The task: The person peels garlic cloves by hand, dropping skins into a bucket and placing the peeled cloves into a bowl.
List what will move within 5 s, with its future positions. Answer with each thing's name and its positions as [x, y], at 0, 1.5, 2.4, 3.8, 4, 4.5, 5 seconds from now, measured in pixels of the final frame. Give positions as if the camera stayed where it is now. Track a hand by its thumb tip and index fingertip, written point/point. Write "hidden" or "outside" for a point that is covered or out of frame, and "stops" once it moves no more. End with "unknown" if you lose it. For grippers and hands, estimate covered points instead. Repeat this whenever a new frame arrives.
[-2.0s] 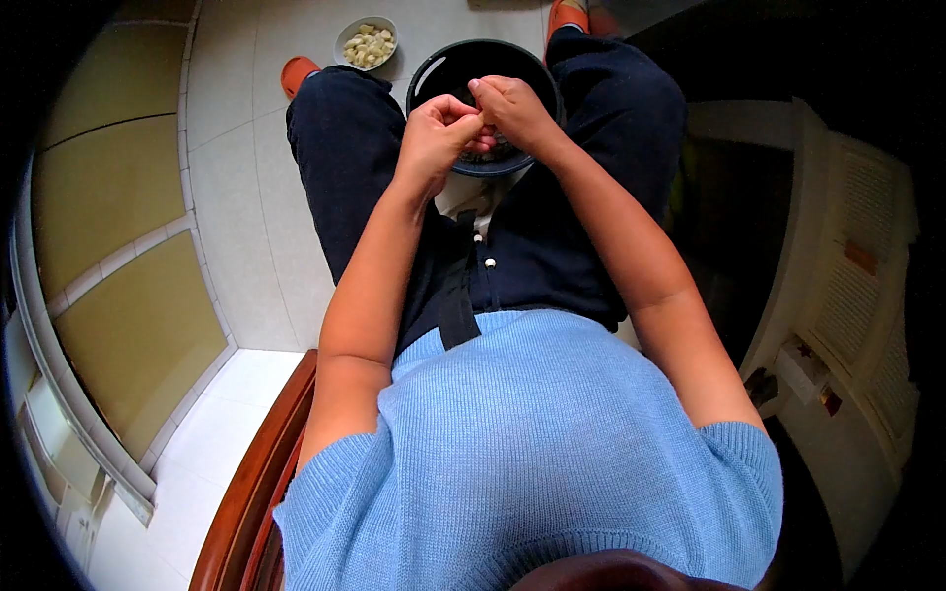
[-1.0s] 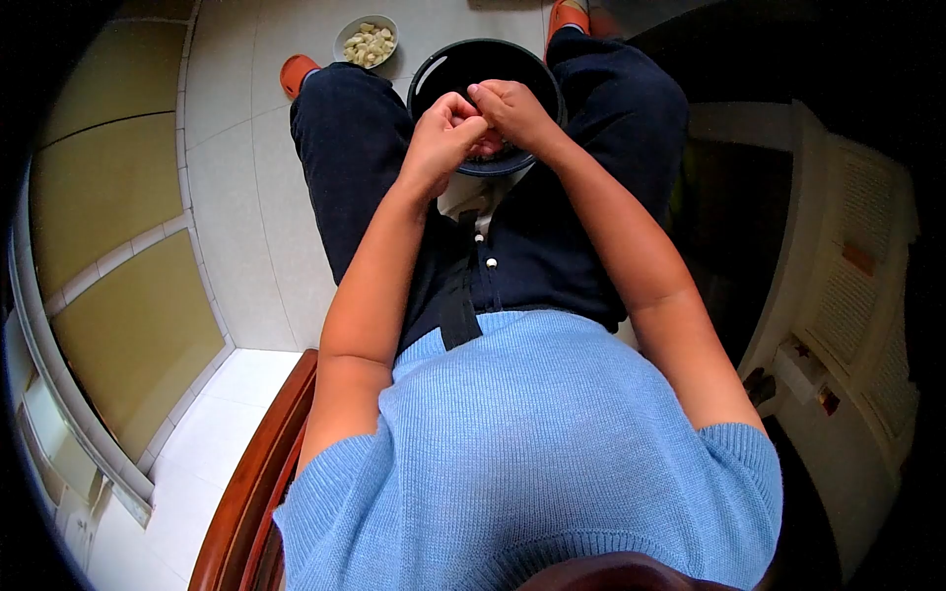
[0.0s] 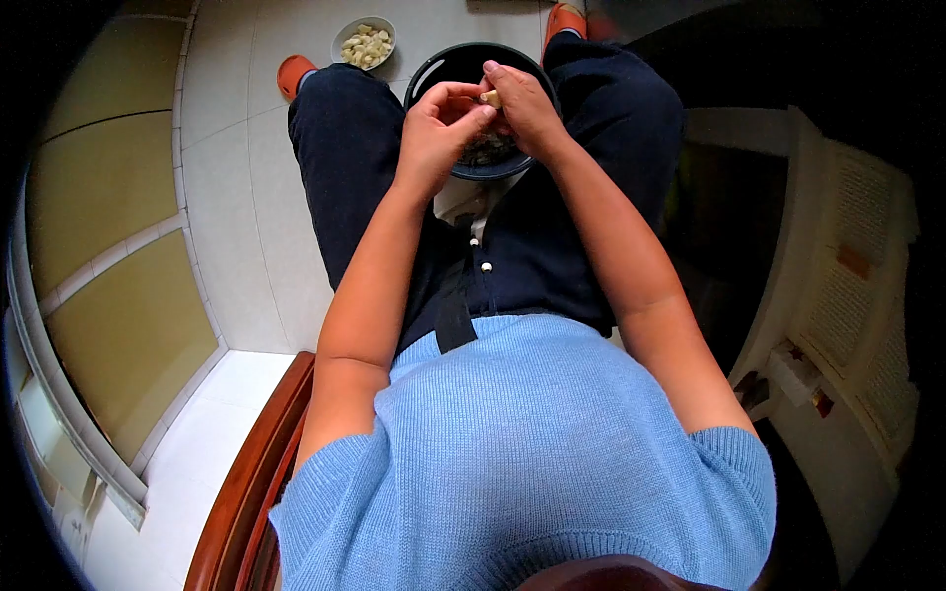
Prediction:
garlic clove: [491, 99] [475, 84] [474, 86] [459, 86] [470, 83] [487, 86] [485, 89]
left hand: [488, 108]/[486, 96] [475, 99]/[471, 86] [474, 97]/[467, 84] [454, 81]/[458, 66] [471, 87]/[469, 70] [485, 98]/[483, 81] [486, 95]/[484, 78]
right hand: [491, 68]/[480, 94] [482, 86]/[484, 94] [494, 92]/[501, 96] [489, 93]/[487, 89] [483, 89]/[479, 86] [490, 87]/[494, 91] [489, 87]/[497, 92]

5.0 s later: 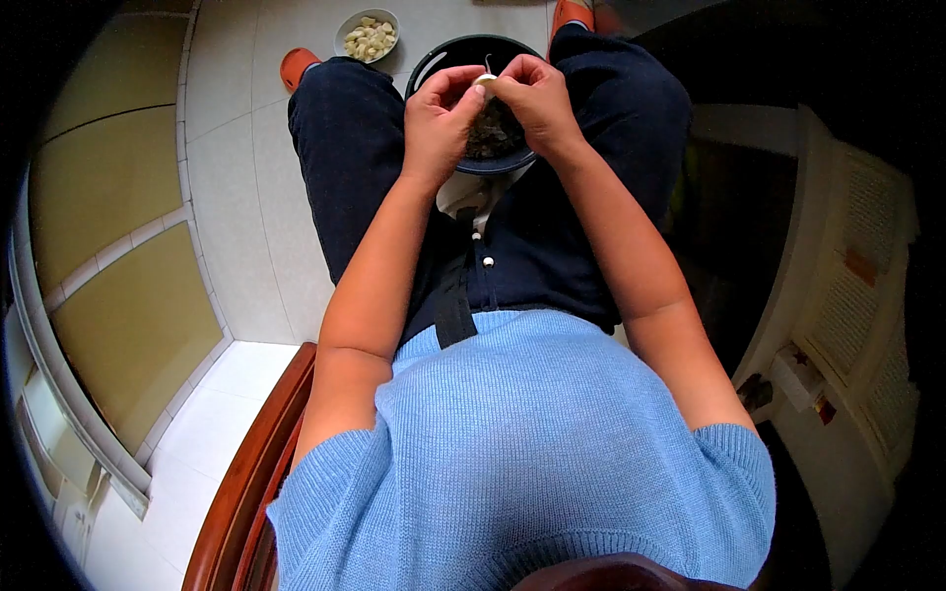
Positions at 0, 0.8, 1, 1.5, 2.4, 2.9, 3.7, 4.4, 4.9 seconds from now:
garlic clove: [485, 83] [444, 73] [458, 78] [467, 83] [481, 103] [477, 94] [473, 79] [463, 81] [472, 83]
left hand: [485, 89]/[483, 72] [428, 74]/[440, 55] [443, 76]/[456, 60] [475, 83]/[479, 70] [482, 108]/[477, 105] [475, 97]/[477, 89] [470, 84]/[472, 70] [473, 90]/[465, 68] [479, 92]/[471, 66]
right hand: [489, 81]/[497, 86] [497, 84]/[497, 85] [488, 87]/[486, 78] [482, 85]/[478, 80] [480, 106]/[475, 104] [491, 91]/[476, 87] [490, 78]/[481, 71] [488, 83]/[486, 79] [490, 90]/[497, 89]

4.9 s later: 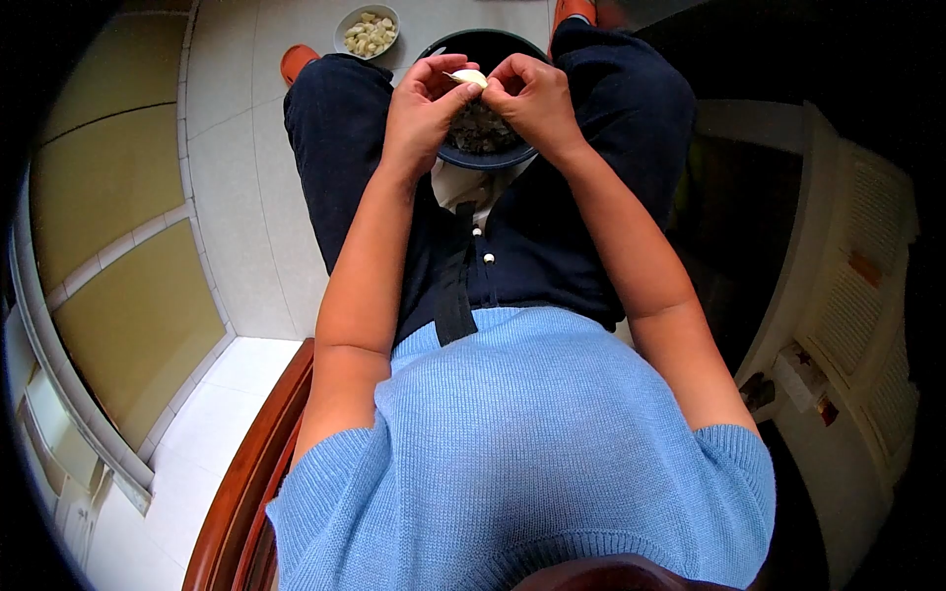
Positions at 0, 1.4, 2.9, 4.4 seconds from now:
garlic clove: [470, 77] [474, 70] [467, 66] [488, 54]
left hand: [477, 85]/[469, 59] [455, 72]/[462, 61] [446, 69]/[452, 68] [467, 76]/[470, 71]
right hand: [489, 83]/[496, 82] [474, 77]/[463, 64] [477, 78]/[471, 56] [491, 66]/[490, 40]

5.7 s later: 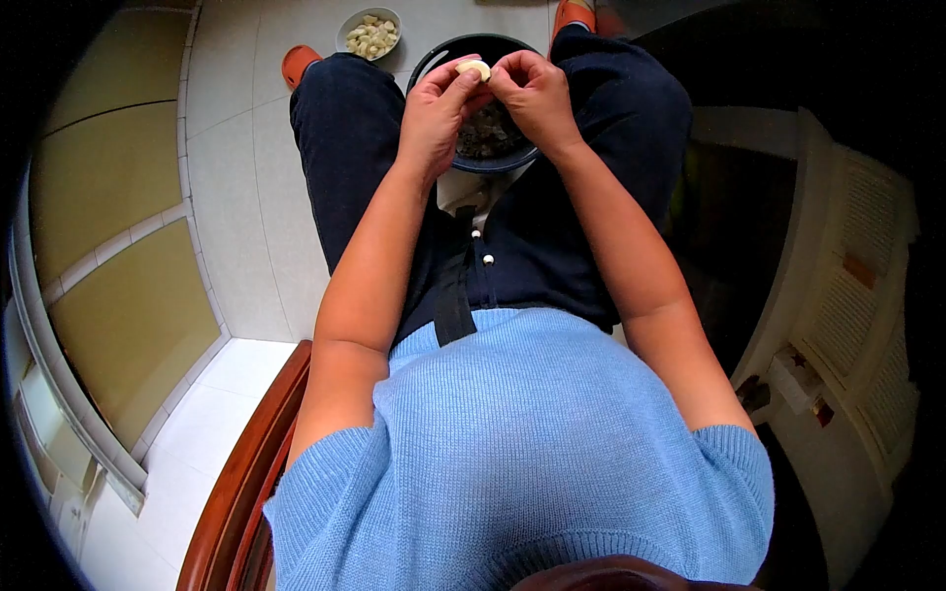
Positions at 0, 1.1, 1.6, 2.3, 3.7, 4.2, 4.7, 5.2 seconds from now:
left hand: [471, 71]/[480, 60] [456, 68]/[457, 51] [456, 67]/[457, 52] [462, 69]/[467, 53] [469, 71]/[477, 53] stops
right hand: [493, 73]/[495, 75] [515, 70]/[510, 66] [509, 72]/[500, 65] [488, 73]/[487, 66] [492, 77]/[491, 69] [493, 79]/[484, 69] [493, 76]/[483, 68] [494, 71]/[492, 67]

